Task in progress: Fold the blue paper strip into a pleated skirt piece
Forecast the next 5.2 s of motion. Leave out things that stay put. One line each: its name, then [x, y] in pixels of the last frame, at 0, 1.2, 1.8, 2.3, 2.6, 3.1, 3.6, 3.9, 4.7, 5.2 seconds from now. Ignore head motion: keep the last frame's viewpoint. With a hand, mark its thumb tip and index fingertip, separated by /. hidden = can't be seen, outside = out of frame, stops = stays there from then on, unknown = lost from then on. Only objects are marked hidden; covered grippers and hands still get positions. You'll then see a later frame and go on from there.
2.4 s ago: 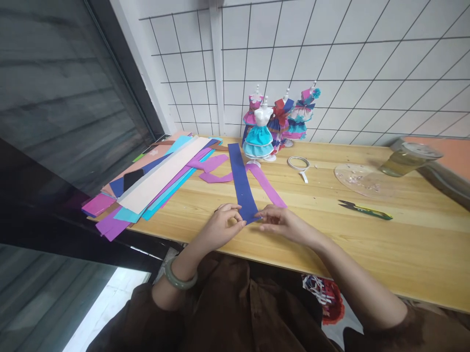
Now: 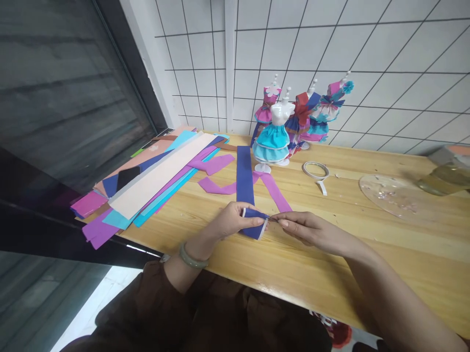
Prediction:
left hand: [265, 222]/[265, 217] [268, 225]/[268, 221] [267, 225]/[268, 222] [266, 224]/[266, 222] [269, 226]/[266, 226] [269, 228]/[267, 227] [268, 228]/[268, 227] [269, 228]/[269, 228] [264, 219]/[264, 217] [265, 220]/[264, 219]
right hand: [282, 226]/[267, 220] [281, 226]/[264, 226] [280, 227]/[264, 221] [281, 227]/[265, 220] [279, 228]/[264, 224] [273, 227]/[261, 227] [274, 227]/[263, 231] [274, 227]/[263, 232] [277, 224]/[261, 218] [273, 222]/[258, 217]

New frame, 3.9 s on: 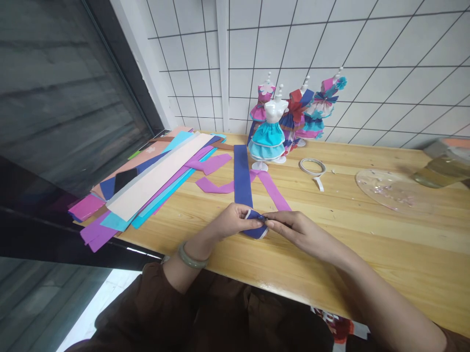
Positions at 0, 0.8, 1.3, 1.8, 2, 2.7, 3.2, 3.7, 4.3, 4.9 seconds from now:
yellow and black thread snips: [265, 218] [268, 215] [266, 214] [265, 214] [266, 214] [304, 197] [320, 206] stops
left hand: [265, 225]/[265, 225] [260, 216]/[260, 215] [261, 217]/[260, 216] [261, 217]/[260, 217] [261, 218]/[260, 218] [258, 211]/[257, 207] [265, 224]/[267, 202] [240, 201]/[249, 200] [234, 197]/[244, 194] [251, 236]/[252, 236]
right hand: [270, 224]/[260, 230] [272, 221]/[257, 216] [269, 219]/[254, 215] [269, 218]/[259, 222] [270, 219]/[261, 224] [306, 202]/[309, 201] [270, 222]/[269, 226] [269, 237]/[260, 240] [262, 235]/[252, 232] [264, 238]/[259, 239]

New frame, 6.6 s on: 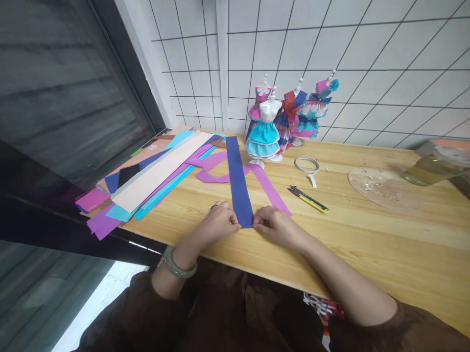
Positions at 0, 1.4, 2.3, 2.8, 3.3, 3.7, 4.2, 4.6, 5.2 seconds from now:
dark blue paper strip: [239, 183] [239, 182] [238, 182] [239, 182] [238, 178] [238, 177] [238, 176] [237, 173] [238, 170]
left hand: [240, 226]/[237, 230] [238, 230]/[243, 229] [238, 227]/[240, 226] [238, 221]/[237, 226] [240, 216]/[234, 220] [241, 210]/[240, 210] [243, 213]/[248, 212] [248, 206]/[251, 207] [250, 198]/[252, 195]
right hand: [259, 224]/[259, 229] [259, 224]/[252, 226] [259, 223]/[250, 226] [254, 228]/[251, 223] [257, 218]/[252, 212] [259, 216]/[254, 214] [260, 214]/[255, 211] [262, 210]/[256, 208] [263, 201]/[262, 199]

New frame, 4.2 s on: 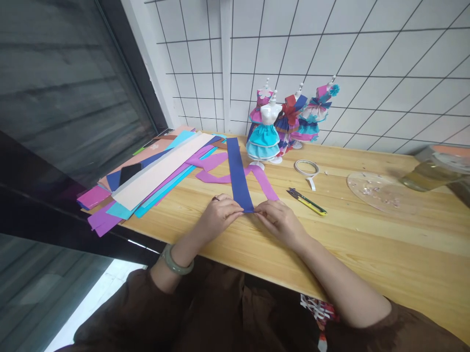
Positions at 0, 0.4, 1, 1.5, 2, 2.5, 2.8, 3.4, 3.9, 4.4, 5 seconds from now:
magenta paper strip: [265, 184] [265, 184] [265, 184] [265, 184] [265, 184] [252, 188] [254, 190] [256, 191] [254, 190] stops
left hand: [242, 213]/[246, 213] [247, 207]/[249, 208] [249, 199]/[251, 197] [244, 197]/[246, 195] [242, 199]/[244, 198] [243, 200]/[246, 199] [245, 202]/[245, 201] [249, 207]/[250, 202] [249, 206]/[251, 206] [247, 205]/[248, 205] [245, 202]/[244, 204]
right hand: [258, 215]/[254, 212] [261, 211]/[254, 209] [262, 203]/[261, 201] [263, 203]/[260, 202] [262, 204]/[259, 203] [263, 204]/[259, 203] [260, 206]/[261, 206] [259, 207]/[258, 197] [256, 208]/[255, 197] [259, 206]/[258, 197] [260, 205]/[260, 197]

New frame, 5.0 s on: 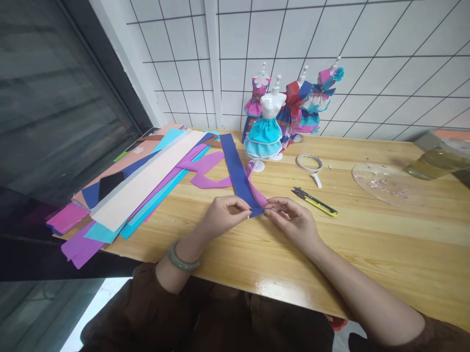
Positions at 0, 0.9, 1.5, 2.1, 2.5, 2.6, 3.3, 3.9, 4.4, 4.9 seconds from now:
left hand: [250, 212]/[250, 214] [253, 213]/[251, 207] [256, 215]/[256, 216] [253, 211]/[259, 209] [258, 215]/[258, 208] [256, 213]/[257, 209] [251, 207]/[251, 202] stops

